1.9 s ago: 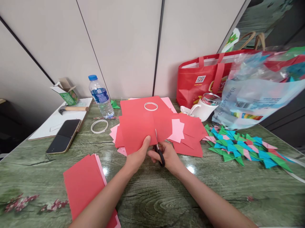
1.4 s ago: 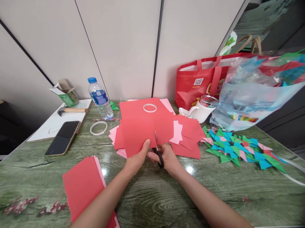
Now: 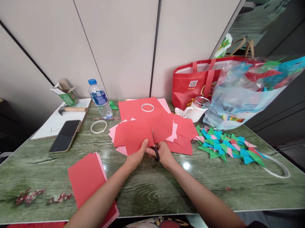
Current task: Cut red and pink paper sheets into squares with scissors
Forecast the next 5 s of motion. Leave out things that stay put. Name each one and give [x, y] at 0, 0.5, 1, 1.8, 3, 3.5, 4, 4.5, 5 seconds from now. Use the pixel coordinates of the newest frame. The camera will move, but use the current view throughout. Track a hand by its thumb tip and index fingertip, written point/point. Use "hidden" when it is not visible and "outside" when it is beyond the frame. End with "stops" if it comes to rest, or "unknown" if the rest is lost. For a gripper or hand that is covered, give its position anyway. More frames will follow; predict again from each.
black-handled scissors: [155, 148] [155, 147] [151, 149] [164, 138] [147, 154] stops
red paper sheet: hidden hidden [131, 128] [142, 135] [135, 127] [136, 129] stops
left hand: [146, 140]/[144, 139] [146, 140]/[142, 136] [136, 133]/[135, 130] [136, 133]/[141, 138] [136, 132]/[134, 127] unknown
right hand: [145, 150]/[149, 153] [145, 150]/[151, 155] [145, 156]/[143, 154] [158, 141]/[155, 136] [141, 162]/[137, 153] [143, 162]/[137, 151] [142, 162]/[139, 155] stops

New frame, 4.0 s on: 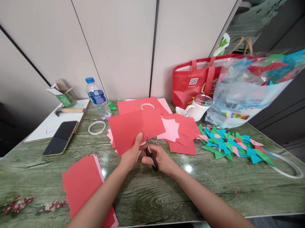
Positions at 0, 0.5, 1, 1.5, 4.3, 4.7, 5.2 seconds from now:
black-handled scissors: [150, 153] [149, 152] [149, 152] [150, 152] [155, 146] [159, 140] [185, 135]
red paper sheet: [137, 129] [137, 130] [137, 130] [137, 130] [146, 129] [138, 130] [177, 122]
red paper sheet: hidden hidden hidden hidden hidden [120, 136] [127, 136]
left hand: [140, 135]/[139, 131] [141, 133]/[139, 132] [139, 136]/[138, 133] [139, 136]/[136, 133] [144, 135]/[151, 132] [148, 137]/[148, 146] [130, 126]/[129, 127]
right hand: [143, 163]/[140, 155] [141, 162]/[139, 155] [141, 161]/[139, 154] [142, 159]/[141, 156] [146, 149]/[148, 150] [153, 140]/[151, 139] [179, 128]/[182, 130]

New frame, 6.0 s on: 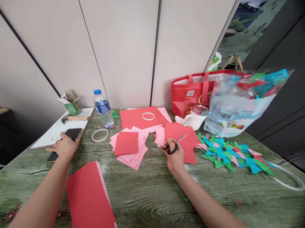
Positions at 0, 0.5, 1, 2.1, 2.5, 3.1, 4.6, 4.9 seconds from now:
black-handled scissors: [176, 144] [170, 145] [163, 146] [164, 145] [167, 146] [161, 148] [150, 161] [149, 160]
red paper sheet: [127, 143] [129, 143] [141, 134] [147, 138] [151, 137] [138, 144] [133, 132] [134, 132]
left hand: [81, 137]/[64, 135] [128, 158]/[132, 131] [146, 153]/[134, 118] [148, 149]/[124, 125] [137, 139]/[150, 150] [136, 140]/[136, 135] [135, 138]/[137, 134] [135, 140]/[136, 141]
right hand: [169, 140]/[170, 141] [164, 141]/[165, 143] [158, 144]/[155, 143] [157, 146]/[159, 143] [158, 146]/[159, 142] [155, 151]/[158, 145] [143, 172]/[142, 163] [142, 169]/[141, 159]

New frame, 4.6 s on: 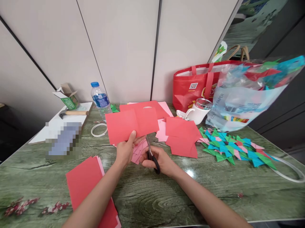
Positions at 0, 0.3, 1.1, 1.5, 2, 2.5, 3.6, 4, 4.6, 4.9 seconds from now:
red paper sheet: [133, 125] [134, 126] [132, 128] [137, 132] [137, 133] [138, 133] [138, 133] [138, 133] [140, 135] [140, 135]
left hand: [135, 132]/[137, 128] [135, 135]/[136, 135] [137, 136]/[138, 135] [142, 138]/[141, 137] [142, 139]/[142, 138] [143, 140]/[143, 139] [141, 139]/[141, 140] [141, 139]/[141, 139] [144, 141]/[144, 140] [144, 141]/[144, 141]
right hand: [144, 167]/[142, 157] [143, 163]/[141, 154] [143, 169]/[142, 159] [144, 165]/[141, 156] [144, 165]/[142, 155] [143, 165]/[144, 157] [143, 162]/[145, 158] stops

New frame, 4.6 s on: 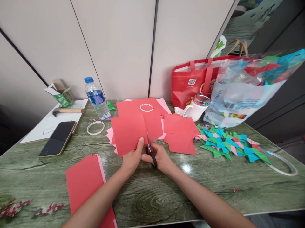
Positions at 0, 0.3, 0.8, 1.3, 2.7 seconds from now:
left hand: [141, 139]/[141, 138] [141, 139]/[141, 138] [141, 139]/[143, 143] [142, 140]/[143, 142] [145, 142]/[146, 149]

